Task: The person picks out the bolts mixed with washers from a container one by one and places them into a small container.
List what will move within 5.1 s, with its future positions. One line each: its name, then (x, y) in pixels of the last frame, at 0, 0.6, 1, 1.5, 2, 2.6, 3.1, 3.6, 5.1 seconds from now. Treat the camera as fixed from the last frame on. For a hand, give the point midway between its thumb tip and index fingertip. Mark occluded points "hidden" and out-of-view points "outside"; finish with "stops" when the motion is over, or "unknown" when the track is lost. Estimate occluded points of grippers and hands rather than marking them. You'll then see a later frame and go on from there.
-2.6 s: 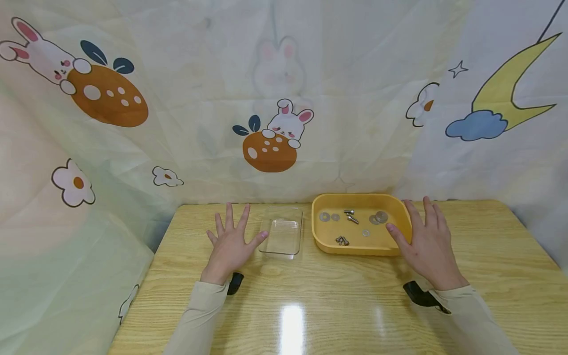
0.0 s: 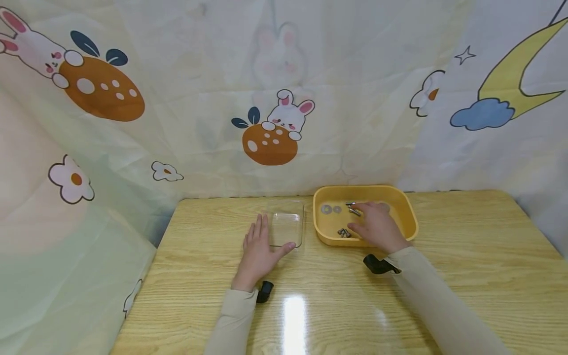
silver socket-head bolt: (347, 234) (345, 239) (343, 243) (342, 242) (340, 238) (336, 233) (328, 233) (316, 235) (283, 244)
left hand: (281, 229) (279, 231) (275, 238) (273, 239) unknown
right hand: (352, 217) (346, 230) (346, 245) (348, 243) (346, 239) (344, 234) (335, 232) (324, 233) (294, 241)

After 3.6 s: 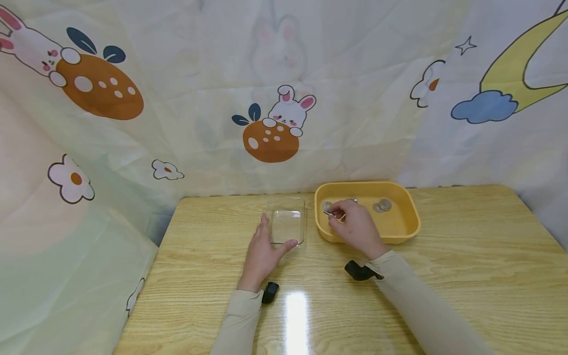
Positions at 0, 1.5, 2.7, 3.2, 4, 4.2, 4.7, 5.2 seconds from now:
silver socket-head bolt: (328, 213) (301, 222) (298, 232) (297, 229) (295, 223) stops
right hand: (332, 215) (303, 225) (297, 234) (296, 236) (298, 232) (301, 230) (313, 225) (324, 222)

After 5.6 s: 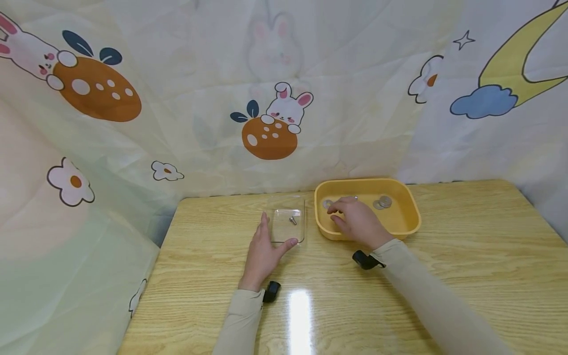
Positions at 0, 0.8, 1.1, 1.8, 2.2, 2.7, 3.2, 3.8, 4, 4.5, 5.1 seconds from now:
short silver bolt: (343, 227) (343, 227) (343, 227) (342, 227) (342, 227) (342, 226) (339, 224) (338, 224) (339, 224) (335, 220) (328, 214)
right hand: (333, 217) (340, 226) (341, 229) (344, 230) (346, 229) (346, 226) (343, 223) (341, 225) (342, 224) (339, 219) (331, 216)

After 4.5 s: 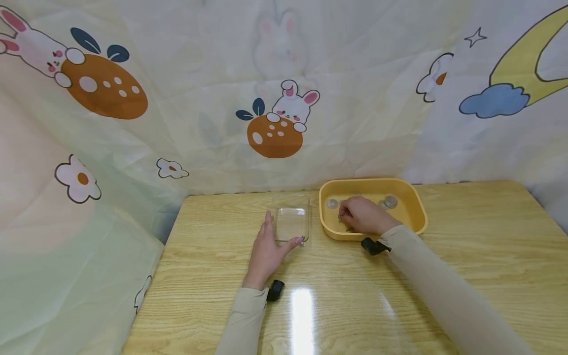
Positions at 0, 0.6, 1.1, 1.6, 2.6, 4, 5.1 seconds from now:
short silver bolt: (340, 219) (333, 213) (325, 216) (318, 216) (302, 224) (281, 237) (281, 237)
right hand: (343, 218) (336, 215) (327, 217) (320, 218) (305, 227) (304, 229) (326, 222)

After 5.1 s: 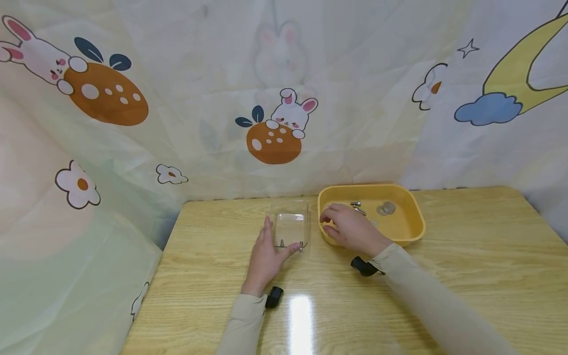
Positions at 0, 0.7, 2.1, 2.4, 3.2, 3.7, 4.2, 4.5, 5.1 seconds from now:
thin silver bolt: hidden hidden (347, 234) (347, 234) (347, 233) (344, 226) (343, 221) (341, 220) (332, 224)
right hand: (324, 227) (340, 225) (348, 232) (348, 233) (351, 233) (348, 227) (347, 223) (345, 222) (336, 227)

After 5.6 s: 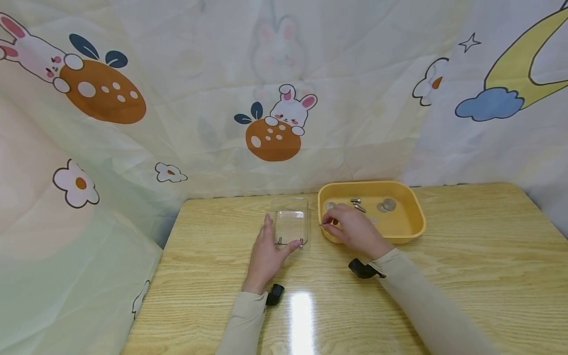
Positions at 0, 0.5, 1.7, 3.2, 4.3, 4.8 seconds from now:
thin silver bolt: (322, 225) (309, 228) (296, 235) stops
right hand: (325, 227) (312, 230) (299, 237) (307, 235) (334, 223) (348, 220)

